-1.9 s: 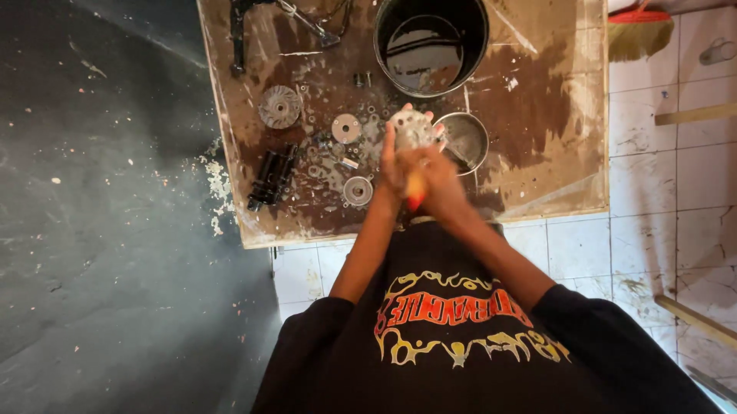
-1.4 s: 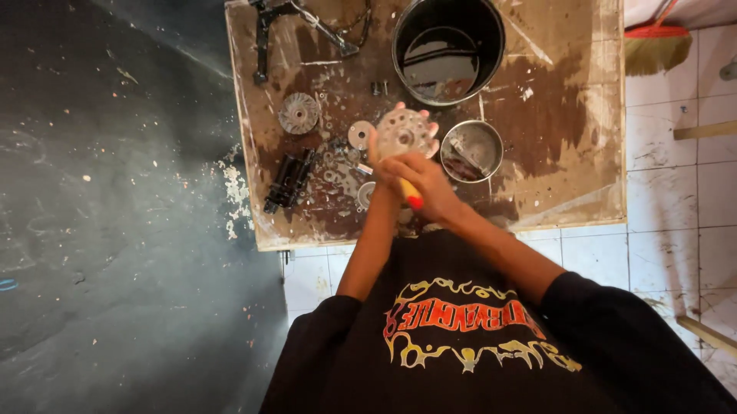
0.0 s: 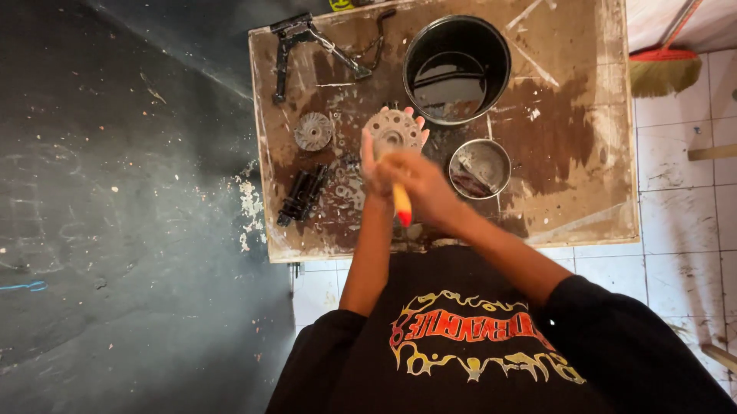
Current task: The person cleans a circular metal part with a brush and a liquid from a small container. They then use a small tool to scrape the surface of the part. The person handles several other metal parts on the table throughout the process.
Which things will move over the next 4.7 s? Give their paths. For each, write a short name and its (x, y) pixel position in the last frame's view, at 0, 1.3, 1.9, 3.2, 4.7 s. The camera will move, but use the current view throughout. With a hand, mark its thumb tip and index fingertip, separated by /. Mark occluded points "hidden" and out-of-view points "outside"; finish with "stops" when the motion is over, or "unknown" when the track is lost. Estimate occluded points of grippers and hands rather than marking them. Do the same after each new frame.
round metal gear with holes: (393, 137) (410, 144) (390, 151) (386, 172) (417, 171)
yellow paintbrush with red tip: (398, 191) (457, 119) (500, 119) (511, 160) (502, 151)
left hand: (355, 135)/(387, 155) (377, 126)/(411, 104) (378, 144)/(386, 133) (378, 166)/(378, 158) (428, 169)/(422, 168)
right hand: (392, 166)/(384, 166) (436, 113)/(433, 101) (486, 116)/(487, 113) (467, 173)/(469, 170) (436, 150)/(439, 145)

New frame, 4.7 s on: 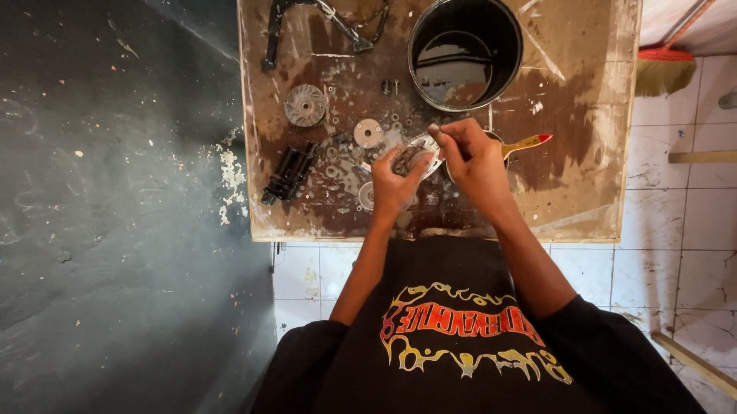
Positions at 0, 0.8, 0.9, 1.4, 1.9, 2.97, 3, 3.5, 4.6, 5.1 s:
round metal gear with holes: (416, 158) (417, 141) (417, 141) (408, 141) (410, 145) (414, 147) (415, 147) (415, 146) (417, 156) (424, 161)
small reddish-brown abrasive scraper: (435, 131) (431, 151) (430, 151) (435, 160) (424, 152) (431, 153) (430, 155) (429, 161) (430, 156) (433, 157)
right hand: (441, 137)/(444, 132) (434, 160)/(432, 157) (440, 155)/(432, 159) (437, 167)/(439, 159) (439, 179)/(427, 151) (445, 173)/(433, 153) (444, 172)/(434, 152) (444, 174)/(430, 153) (437, 163)/(436, 154) (438, 164)/(440, 148)

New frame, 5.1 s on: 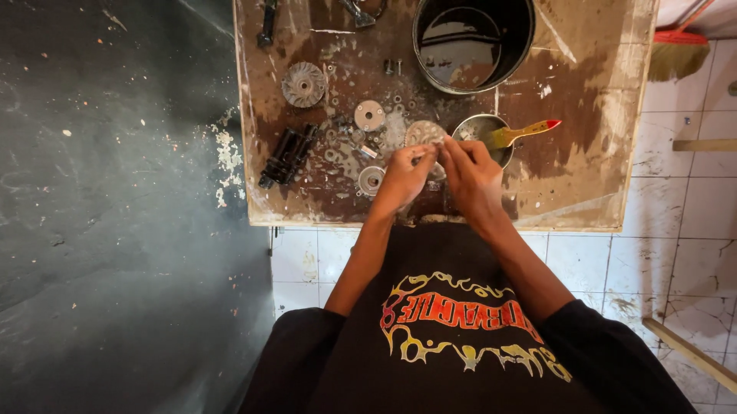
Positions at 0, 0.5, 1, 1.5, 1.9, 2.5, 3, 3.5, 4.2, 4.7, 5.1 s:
small reddish-brown abrasive scraper: (439, 145) (433, 147) (433, 141) (437, 144) (475, 135) (457, 129) (450, 136) (452, 135) (456, 143) stops
left hand: (434, 150)/(435, 146) (430, 154)/(437, 156) (429, 154)/(430, 145) (430, 151)/(435, 151) (425, 141)/(402, 120) (442, 147)/(437, 130) (436, 155)/(436, 135) stops
right hand: (444, 152)/(446, 136) (438, 165)/(433, 141) (438, 160)/(439, 137) (438, 162)/(437, 144) (470, 139)/(469, 136) (455, 135)/(460, 136) (448, 143)/(454, 143) (450, 141)/(461, 147) (456, 156)/(465, 155) (453, 155)/(457, 149) (451, 153)/(460, 154)

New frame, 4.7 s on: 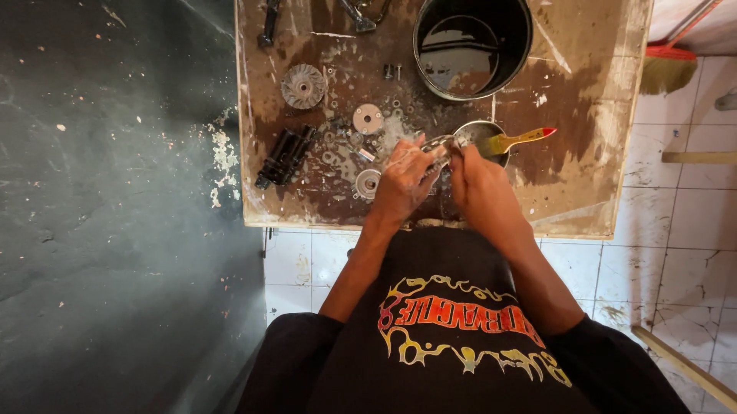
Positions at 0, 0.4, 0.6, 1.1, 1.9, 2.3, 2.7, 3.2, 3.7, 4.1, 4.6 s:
round metal gear with holes: (428, 156) (429, 153) (426, 152) (421, 147) (425, 154) (421, 147) (430, 145) (444, 128) (428, 134) (424, 144) (423, 145)
small reddish-brown abrasive scraper: (454, 146) (451, 146) (454, 148) (445, 148) (444, 141) (443, 145) (458, 135) (475, 132) (473, 99) (470, 99) (461, 104)
left hand: (438, 165)/(439, 146) (437, 164)/(438, 141) (435, 162)/(435, 140) (431, 155)/(430, 131) (438, 158)/(435, 140) (433, 147)/(432, 129) (436, 160)/(424, 135) (436, 140)/(440, 119) (443, 145)/(437, 129) (434, 149)/(422, 140) (438, 149)/(425, 131)
right hand: (453, 160)/(456, 154) (450, 158)/(459, 159) (453, 161)/(463, 162) (444, 163)/(456, 163) (443, 159)/(456, 158) (443, 162)/(451, 157) (465, 149)/(458, 129) (470, 136)/(472, 140) (478, 108)/(472, 108) (476, 110)/(478, 128) (464, 113)/(456, 107)

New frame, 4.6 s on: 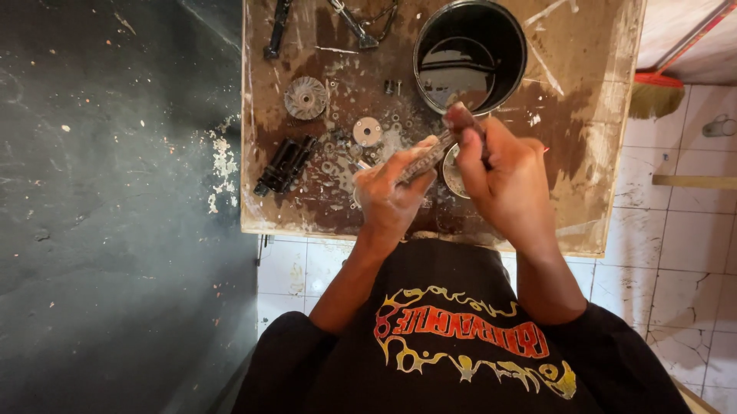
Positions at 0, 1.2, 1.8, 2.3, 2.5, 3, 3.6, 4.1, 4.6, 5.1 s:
round metal gear with holes: (424, 159) (424, 163) (426, 168) (426, 168) (426, 170) (426, 163) (420, 164) (424, 143) (422, 143) (417, 146)
small reddish-brown abrasive scraper: (463, 121) (467, 155) (463, 156) (461, 155) (464, 150) (465, 151) (456, 144) (455, 144) (450, 134) (448, 133)
left hand: (438, 163)/(427, 145) (437, 166)/(429, 154) (436, 166)/(427, 155) (435, 170)/(426, 155) (438, 172)/(430, 154) (433, 166)/(425, 146) (436, 162)/(429, 141) (428, 151)/(427, 123) (427, 152)/(427, 124) (427, 154)/(421, 127)
right hand: (466, 130)/(458, 123) (463, 161)/(462, 154) (459, 164)/(464, 176) (457, 163)/(456, 163) (459, 157)/(455, 149) (463, 160)/(458, 146) (456, 155)/(451, 147) (453, 160)/(459, 162) (446, 150)/(455, 156) (445, 146)/(454, 155)

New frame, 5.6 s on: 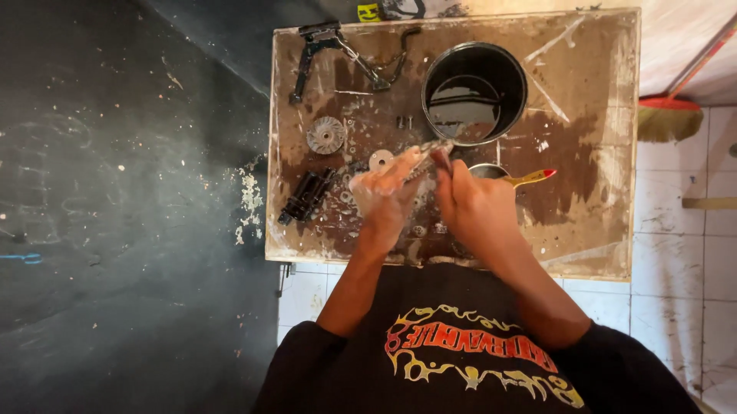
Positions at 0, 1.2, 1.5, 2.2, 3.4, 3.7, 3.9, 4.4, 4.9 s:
round metal gear with holes: (417, 166) (413, 171) (416, 167) (417, 172) (416, 171) (420, 174) (422, 176) (413, 166) (401, 171)
small reddish-brown abrasive scraper: (441, 160) (440, 161) (439, 162) (436, 161) (432, 166) (428, 167) (428, 168) (449, 165) (466, 163)
left hand: (424, 168)/(414, 148) (427, 172)/(422, 158) (426, 175)/(424, 158) (426, 174)/(422, 158) (422, 169)/(417, 159) (425, 174)/(419, 161) (424, 174)/(422, 161) (417, 167)/(405, 156) (398, 174)/(395, 164)
right hand: (440, 172)/(450, 178) (441, 176)/(452, 178) (437, 179)/(450, 184) (434, 174)/(447, 183) (431, 182)/(444, 189) (428, 181)/(439, 186) (427, 183)/(441, 190) (449, 179)/(458, 184) (465, 178)/(465, 162)

